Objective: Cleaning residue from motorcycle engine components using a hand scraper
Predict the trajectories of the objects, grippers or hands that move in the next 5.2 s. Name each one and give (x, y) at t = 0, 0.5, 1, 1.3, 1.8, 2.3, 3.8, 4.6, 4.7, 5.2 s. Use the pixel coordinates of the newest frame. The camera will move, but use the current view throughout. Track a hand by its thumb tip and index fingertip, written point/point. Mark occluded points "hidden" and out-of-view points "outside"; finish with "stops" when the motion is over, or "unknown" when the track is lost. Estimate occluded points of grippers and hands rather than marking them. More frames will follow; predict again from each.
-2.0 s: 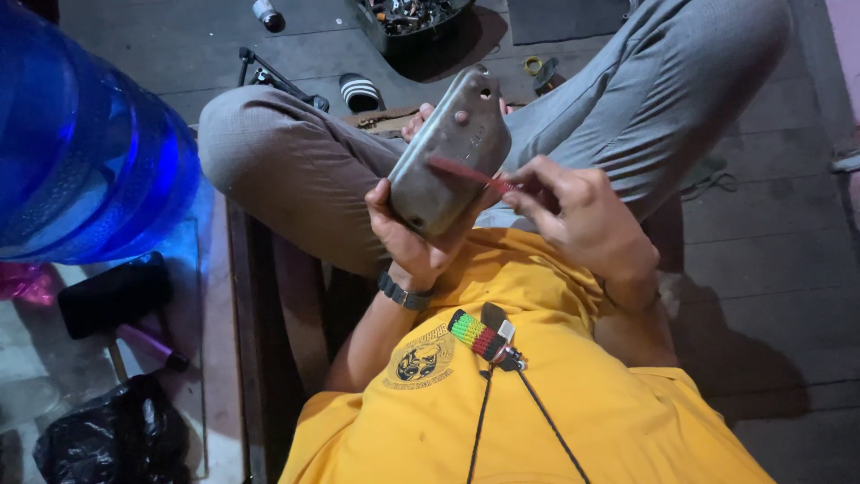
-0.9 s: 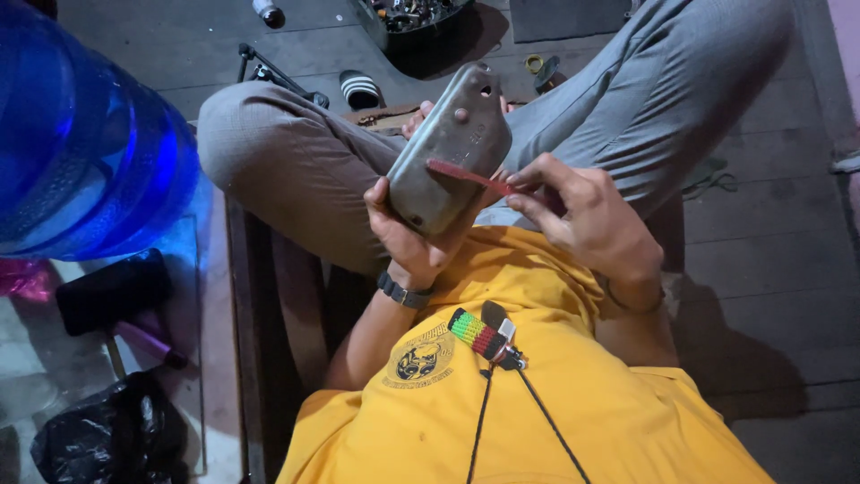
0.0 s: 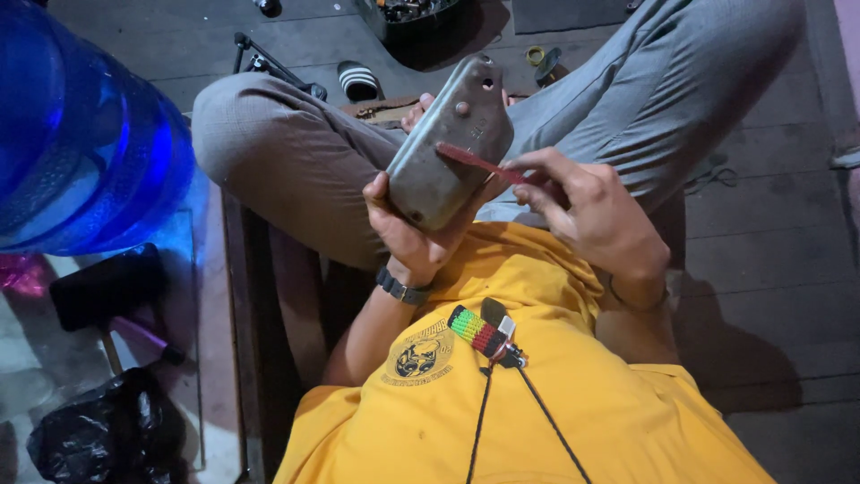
red toothbrush-style scraper: (492, 168) (472, 187) (471, 187) (483, 160) (480, 169) (471, 178) (474, 164) (483, 157) (493, 144) (484, 159)
left hand: (387, 175)/(415, 107) (383, 175)/(416, 105) (387, 179)/(441, 145) (385, 176)/(437, 121) (386, 176)/(432, 130) (386, 177)/(442, 136) (385, 175)/(430, 134) (385, 175)/(433, 123) (384, 175)/(447, 128) (380, 172)/(440, 123)
right hand: (518, 197)/(510, 168) (509, 216)/(474, 181) (502, 214)/(475, 179) (510, 190)/(494, 151) (510, 200)/(486, 161) (500, 204)/(478, 171) (513, 201)/(481, 156) (509, 191)/(492, 150) (521, 180)/(504, 138) (509, 192)/(493, 151)

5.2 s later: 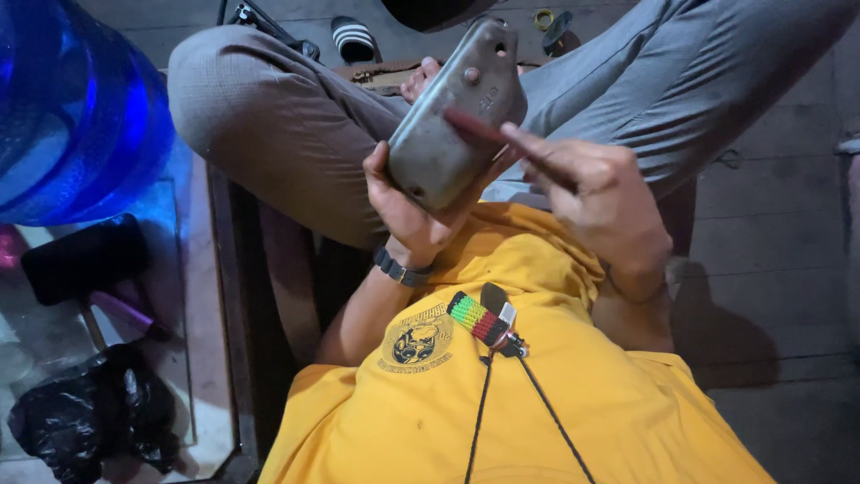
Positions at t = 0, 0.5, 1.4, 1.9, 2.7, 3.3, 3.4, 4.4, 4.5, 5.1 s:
red toothbrush-style scraper: (497, 136) (474, 155) (487, 139) (506, 132) (493, 136) (507, 113) (505, 116) (509, 120) (507, 127) (502, 141)
left hand: (382, 145)/(448, 92) (375, 136)/(431, 105) (366, 135)/(423, 102) (372, 138)/(419, 100) (387, 147)/(439, 113) (386, 146)/(443, 110) (386, 145)/(443, 108) (386, 148)/(441, 110) (386, 148)/(443, 111) (387, 149)/(439, 119)
right hand: (522, 173)/(508, 127) (526, 191)/(483, 145) (514, 176)/(497, 131) (530, 169)/(517, 127) (518, 170)/(505, 127) (537, 153)/(523, 113) (530, 155)/(517, 114) (534, 160)/(520, 116) (531, 162)/(521, 114) (527, 175)/(540, 141)

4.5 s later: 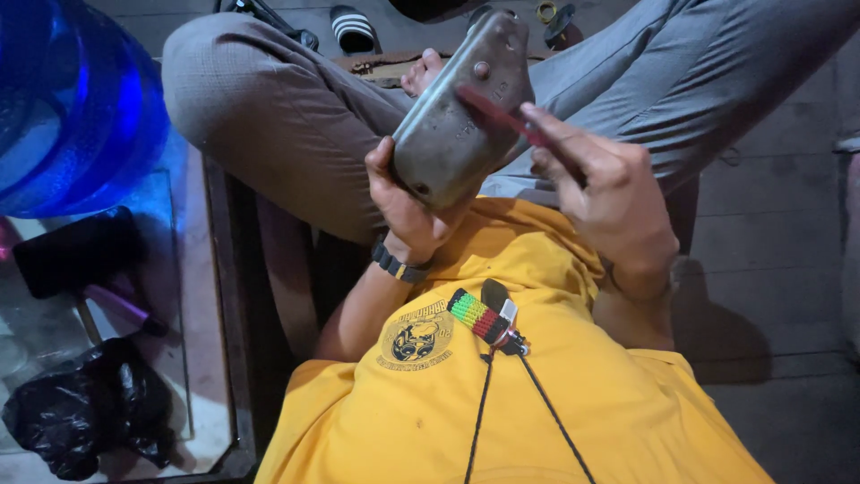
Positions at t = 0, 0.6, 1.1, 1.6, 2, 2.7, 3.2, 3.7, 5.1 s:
red toothbrush-style scraper: (511, 121) (505, 136) (506, 129) (510, 114) (505, 120) (497, 138) (500, 135) (499, 125) (489, 141)
right hand: (534, 158)/(526, 108) (530, 171)/(544, 136) (530, 166)/(540, 128) (530, 155)/(547, 130) (527, 155)/(544, 142) (520, 169)/(539, 161) (526, 167)/(542, 157) (525, 155)/(544, 147) (517, 162)/(523, 153)

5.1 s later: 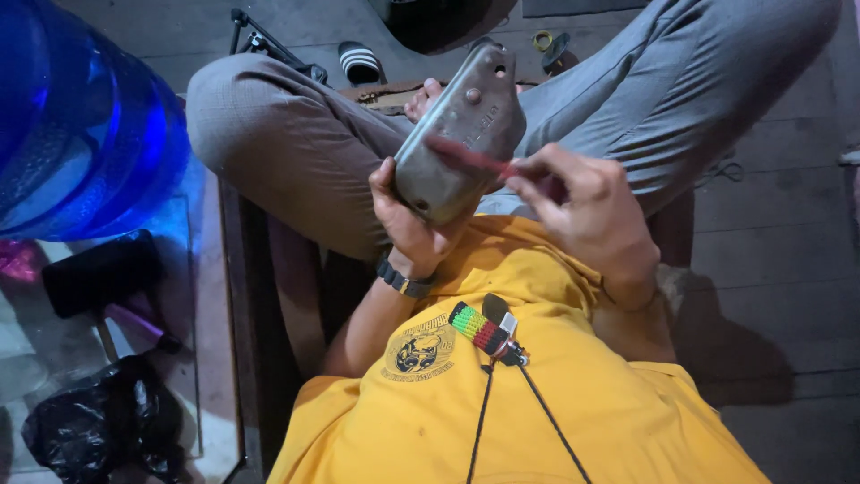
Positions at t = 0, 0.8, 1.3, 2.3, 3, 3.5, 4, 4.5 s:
red toothbrush-style scraper: (484, 161) (483, 158) (487, 152) (498, 141) (466, 176) (479, 160) (486, 155) (498, 143)
right hand: (511, 180)/(516, 172) (506, 179)/(512, 170) (512, 174)/(517, 169) (519, 171)/(527, 163) (491, 192)/(495, 180) (503, 181)/(509, 171) (506, 177)/(511, 168) (516, 168)/(524, 159)

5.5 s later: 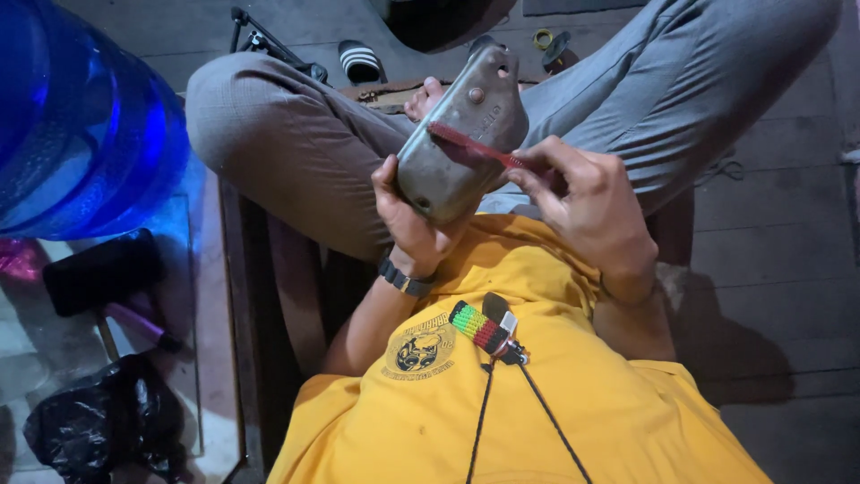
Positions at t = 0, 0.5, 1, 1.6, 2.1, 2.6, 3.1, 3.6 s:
red toothbrush-style scraper: (485, 151) (493, 146) (486, 158) (473, 167) (476, 170) (477, 165) (486, 155) (489, 155)
left hand: (391, 147)/(444, 128) (392, 155)/(438, 137) (388, 145)/(442, 130) (389, 149)/(443, 129) (392, 152)/(445, 131) (391, 149)/(443, 131) (386, 154)/(431, 135) (394, 152)/(436, 145)
right hand: (506, 172)/(511, 164) (516, 171)/(519, 162) (508, 180)/(514, 169) (500, 186)/(504, 173) (498, 187)/(503, 178) (500, 183)/(506, 172) (516, 175)/(517, 166) (513, 173)/(516, 162)

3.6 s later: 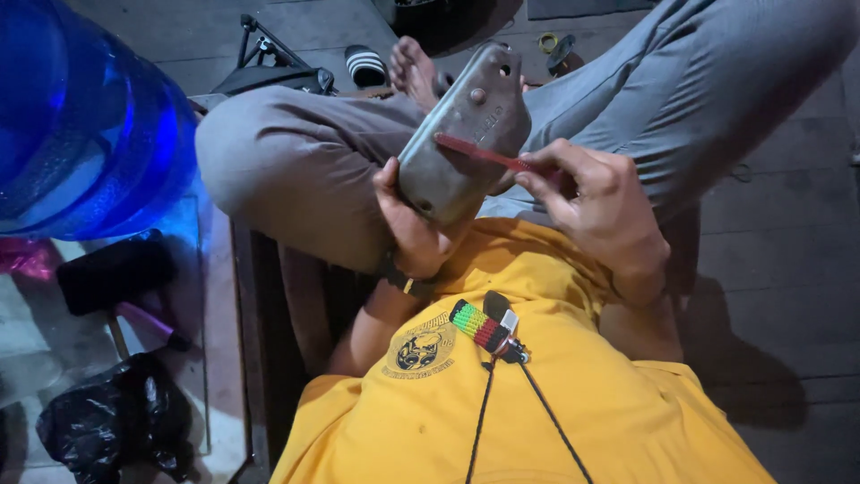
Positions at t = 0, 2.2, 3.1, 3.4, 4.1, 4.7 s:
grey metal engine cover: (465, 134) (444, 114) (447, 111) (448, 113) (458, 127) (444, 112)
red toothbrush-style scraper: (493, 157) hidden (376, 76) (394, 59) (634, 29) (479, 166)
left hand: (399, 154)/(441, 148) (371, 146)/(415, 133) (377, 143)/(413, 130) (378, 141)/(414, 129) (381, 152)/(431, 124) (370, 151)/(429, 109)

